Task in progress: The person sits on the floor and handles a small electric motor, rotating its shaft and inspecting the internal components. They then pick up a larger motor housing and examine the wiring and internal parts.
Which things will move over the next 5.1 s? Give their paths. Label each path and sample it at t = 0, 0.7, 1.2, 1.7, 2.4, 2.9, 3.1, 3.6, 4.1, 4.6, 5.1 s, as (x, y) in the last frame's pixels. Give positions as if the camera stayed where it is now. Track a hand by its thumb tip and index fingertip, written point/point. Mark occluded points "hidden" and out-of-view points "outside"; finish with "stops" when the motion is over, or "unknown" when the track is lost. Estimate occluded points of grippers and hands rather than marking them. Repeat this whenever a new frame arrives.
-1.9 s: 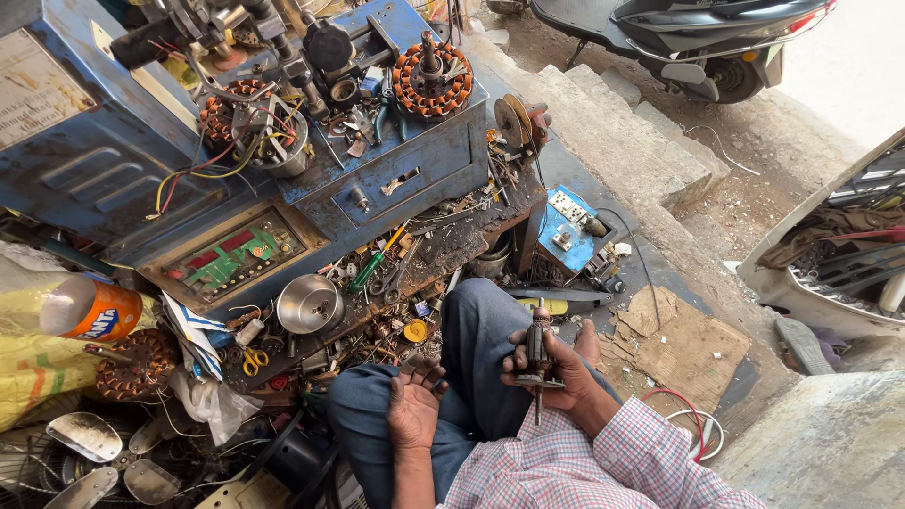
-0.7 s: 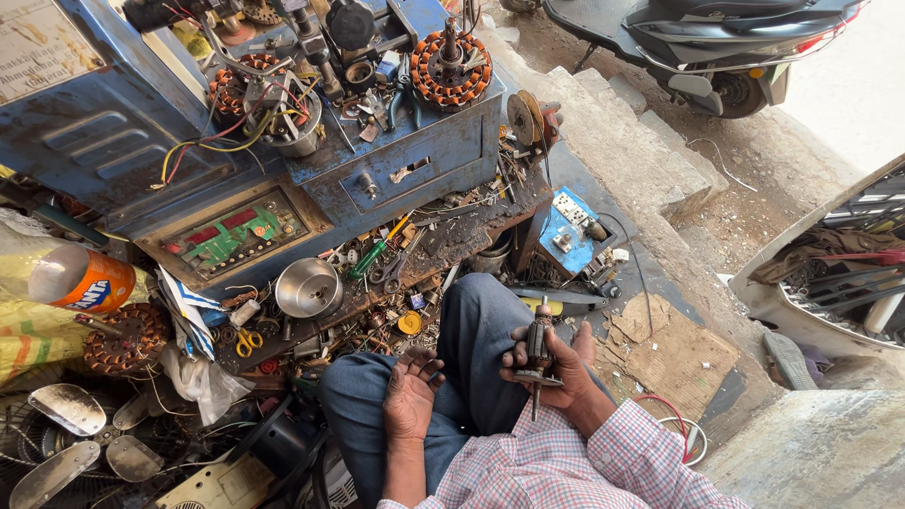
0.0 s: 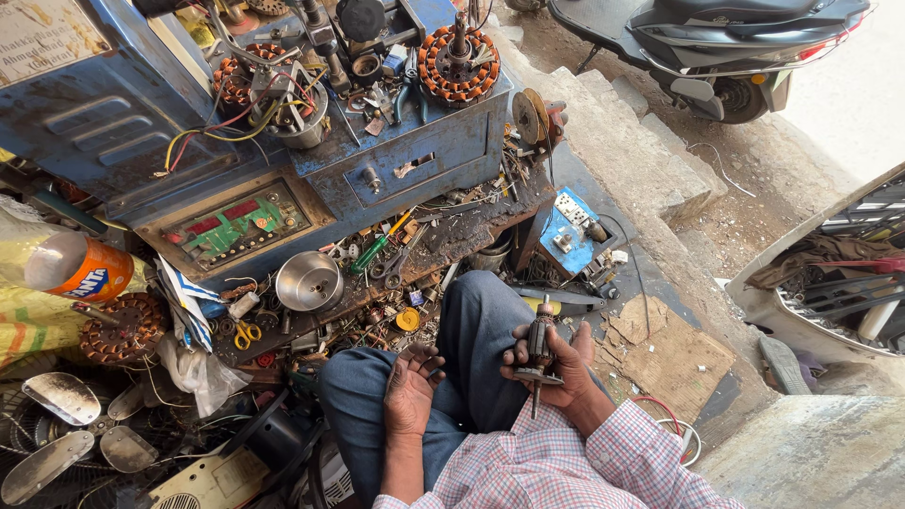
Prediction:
motor armature rotor with black fan: (540, 344) (541, 345) (540, 345) (540, 343) (539, 344) (542, 348) (542, 347) (543, 344) (545, 360) (567, 371) (510, 417)
left hand: (398, 353)/(422, 333) (399, 353)/(423, 329) (400, 353)/(423, 331) (400, 354)/(423, 331) (400, 355)/(422, 334) (398, 360)/(422, 337) (401, 357)/(424, 335) (400, 359)/(423, 335) (399, 371)/(421, 347) (413, 369)/(429, 353) (508, 441)/(485, 393)
right hand: (553, 322)/(513, 324) (554, 326)/(514, 325) (554, 323)/(514, 325) (553, 323)/(515, 326) (554, 324)/(513, 327) (557, 329)/(517, 331) (558, 328)/(517, 330) (558, 330)/(517, 330) (549, 354)/(518, 346) (548, 412)/(550, 356) (548, 478)/(543, 373)

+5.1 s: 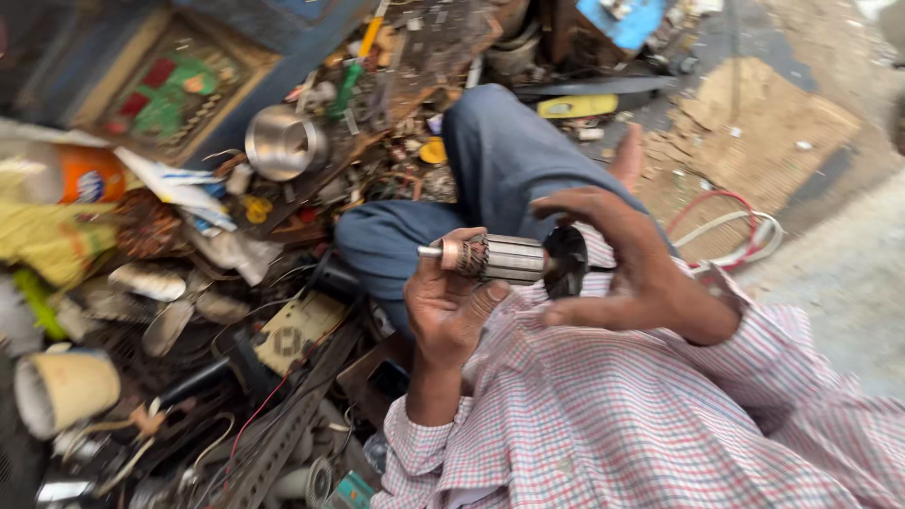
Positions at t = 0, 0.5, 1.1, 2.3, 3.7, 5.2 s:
motor armature rotor with black fan: (509, 259) (515, 260) (504, 278) (575, 152) (558, 184) (566, 181)
left hand: (507, 285)/(481, 232) (505, 297)/(474, 237) (473, 305)/(494, 253) (374, 236)/(392, 189) (382, 242)/(396, 195) (381, 243)/(394, 196)
right hand: (553, 321)/(548, 203) (585, 287)/(523, 228) (565, 250)/(502, 283) (601, 171)/(531, 160) (584, 198)/(527, 181) (594, 196)/(544, 157)

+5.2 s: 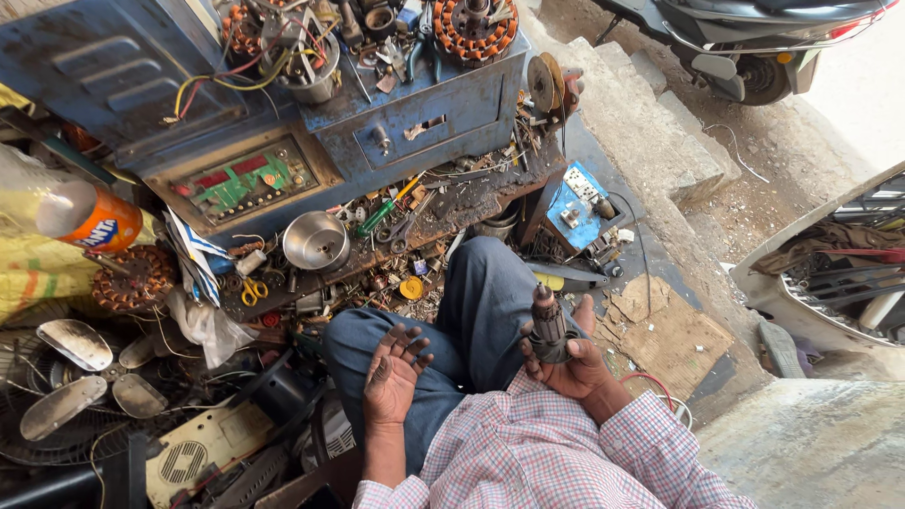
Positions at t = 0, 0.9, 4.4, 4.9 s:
motor armature rotor with black fan: (549, 325) (696, 292) hidden (696, 235)
left hand: (387, 347)/(403, 312) (355, 388)/(383, 344) (480, 293)/(489, 283) (345, 75)/(318, 64)
right hand: (572, 339)/(531, 306) (729, 347)/(636, 302) unknown

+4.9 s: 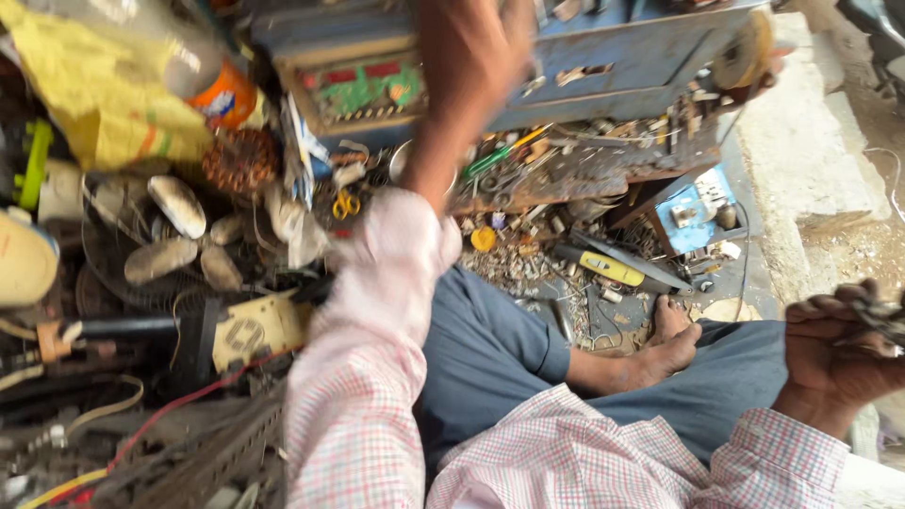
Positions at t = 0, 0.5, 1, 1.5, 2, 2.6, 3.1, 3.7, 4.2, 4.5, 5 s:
motor armature rotor with black fan: (880, 325) (855, 290) (838, 287) (717, 315) (672, 352) (672, 364) (709, 400) (704, 419) (617, 381) (656, 381) (636, 392)
motor stator housing with wires: hidden outside outside (452, 309) (459, 319) (468, 358) (504, 349) (492, 360) (474, 436) (508, 415) (499, 424)
left hand: (529, 2)/outside outside outside (445, 302)/(455, 276) (441, 310)/(456, 284) (435, 347)/(450, 312) (452, 353)/(481, 317) (441, 366)/(463, 324) (426, 423)/(449, 405) (472, 430)/(504, 379) (473, 423)/(504, 392)
right hand: outside/(867, 298) (854, 326)/(813, 286) (847, 323)/(806, 275) (733, 346)/(710, 309) (675, 398)/(694, 342) (673, 410)/(705, 362) (707, 449)/(732, 383) (711, 477)/(734, 399) (657, 430)/(589, 378) (689, 436)/(625, 367) (676, 443)/(604, 372)

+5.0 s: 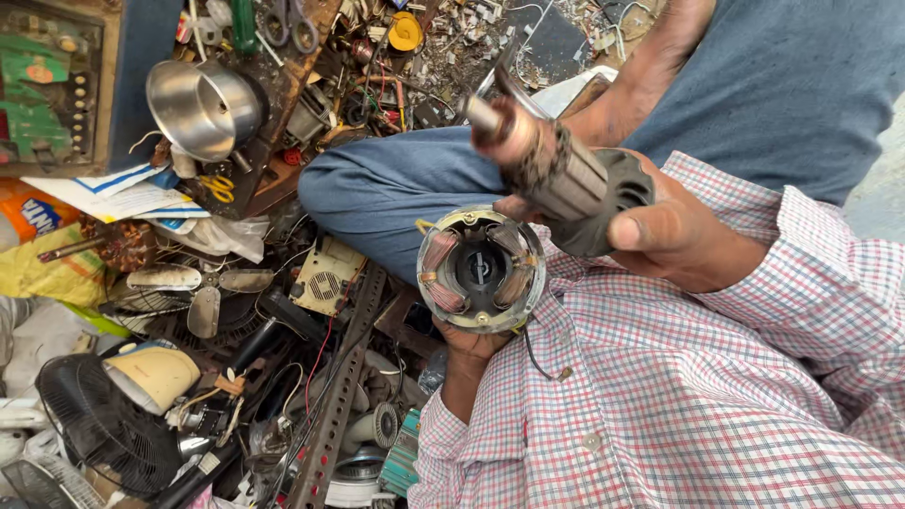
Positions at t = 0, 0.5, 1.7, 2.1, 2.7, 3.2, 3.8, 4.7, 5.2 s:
motor armature rotor with black fan: (566, 174) (550, 214) (530, 125) (585, 153) (595, 233) (621, 218) (616, 189) (621, 177) (605, 180)
motor stator housing with wires: (481, 270) (472, 283) (389, 313) (418, 299) (471, 363) (470, 338) (463, 301) (419, 291) (407, 269)
left hand: (447, 296)/(473, 229) (441, 297)/(462, 242) (368, 351)/(350, 298) (406, 371)/(391, 317) (472, 384)/(408, 325) (458, 363)/(433, 287) (464, 327)/(458, 253) (435, 300)/(432, 231) (438, 281)/(446, 210)
right hand: (623, 234)/(533, 156) (603, 278)/(522, 212) (551, 238)/(546, 143) (630, 217)/(545, 192) (664, 307)/(542, 239) (713, 310)/(560, 245) (703, 275)/(551, 239) (667, 241)/(677, 178) (649, 255)/(628, 108)

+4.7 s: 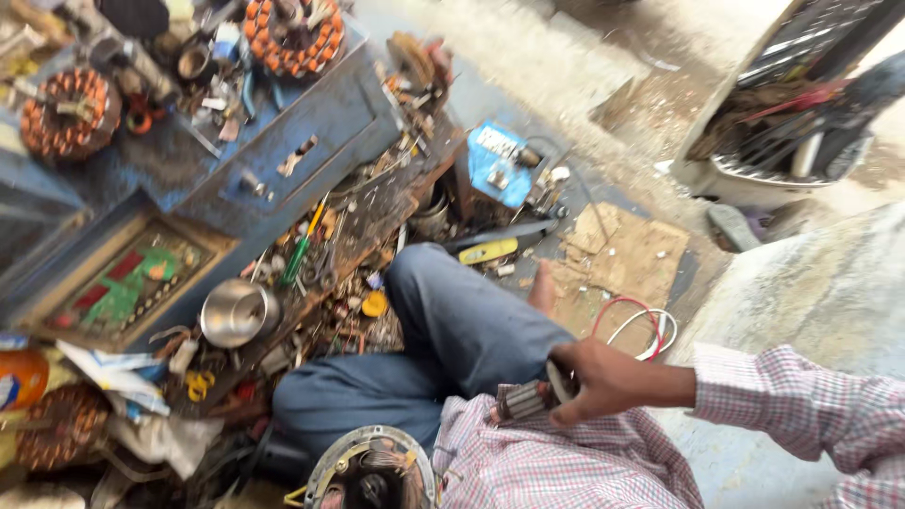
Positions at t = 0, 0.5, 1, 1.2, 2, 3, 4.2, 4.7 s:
motor armature rotor with black fan: (530, 400) (518, 396) (540, 383) (540, 383) (540, 383) (531, 392) (365, 207) (367, 207)
motor stator housing with wires: (373, 476) (367, 454) (421, 448) (438, 443) (494, 331) (578, 268) (524, 325) (526, 326)
left hand: (389, 478)/(390, 425) (394, 459)/(404, 407) (401, 461)/(415, 406) (398, 477)/(408, 415) (479, 448)/(452, 424) (527, 419)/(513, 380) (375, 214)/(352, 191) (386, 220)/(351, 182)
right hand: (560, 420)/(559, 382) (547, 418)/(519, 335) (479, 491)/(438, 372) (492, 486)/(447, 381) (490, 382)/(525, 276) (589, 282)/(564, 257) (539, 350)/(497, 323) (543, 348)/(500, 324)

